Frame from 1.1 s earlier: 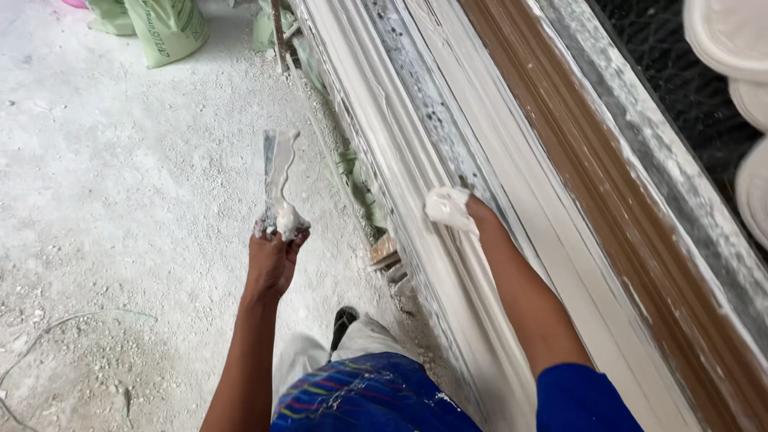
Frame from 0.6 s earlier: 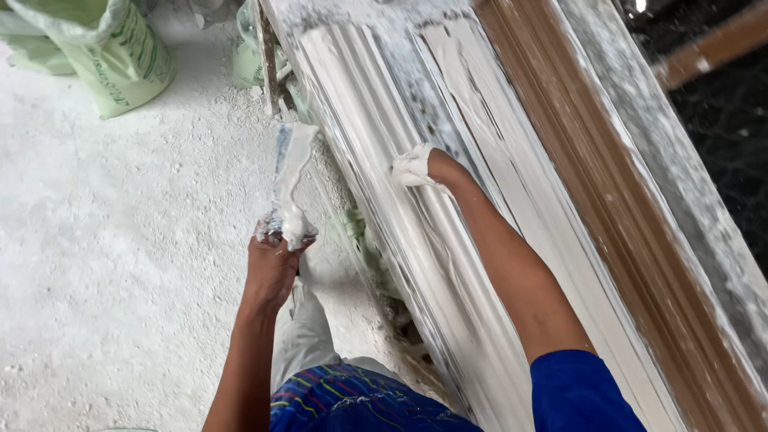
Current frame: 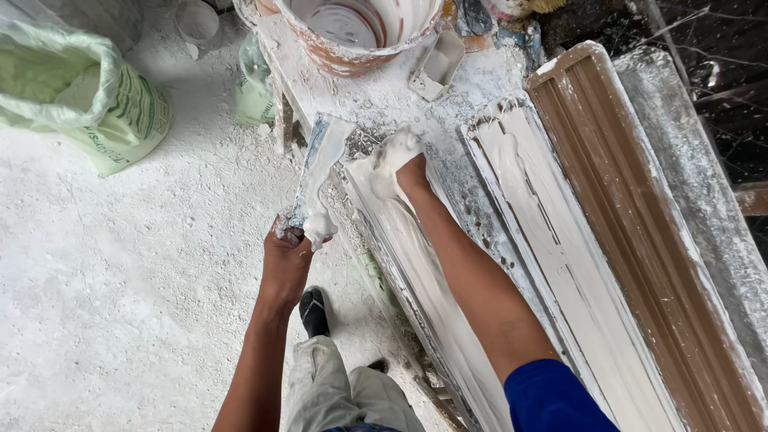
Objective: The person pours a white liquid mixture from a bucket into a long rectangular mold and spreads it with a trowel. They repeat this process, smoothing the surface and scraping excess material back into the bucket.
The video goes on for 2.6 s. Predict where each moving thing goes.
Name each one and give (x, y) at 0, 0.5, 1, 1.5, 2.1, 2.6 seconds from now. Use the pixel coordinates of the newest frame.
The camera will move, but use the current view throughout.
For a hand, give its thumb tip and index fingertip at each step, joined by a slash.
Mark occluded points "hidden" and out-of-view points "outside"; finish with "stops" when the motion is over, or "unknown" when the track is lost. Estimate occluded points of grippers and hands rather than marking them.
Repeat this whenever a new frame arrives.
plaster-coated metal scraper blade: (317, 178) (358, 146) (371, 158) (367, 159) (370, 163) (420, 224)
left hand: (321, 231)/(322, 218) (330, 191)/(325, 166) (336, 196)/(336, 176) (334, 196)/(327, 183) (341, 205)/(333, 192) (387, 275)/(380, 256)
right hand: (401, 134)/(393, 144) (435, 137)/(414, 139) (376, 169)/(402, 129) (369, 168)/(409, 129) (373, 163)/(410, 127) (412, 242)/(456, 198)

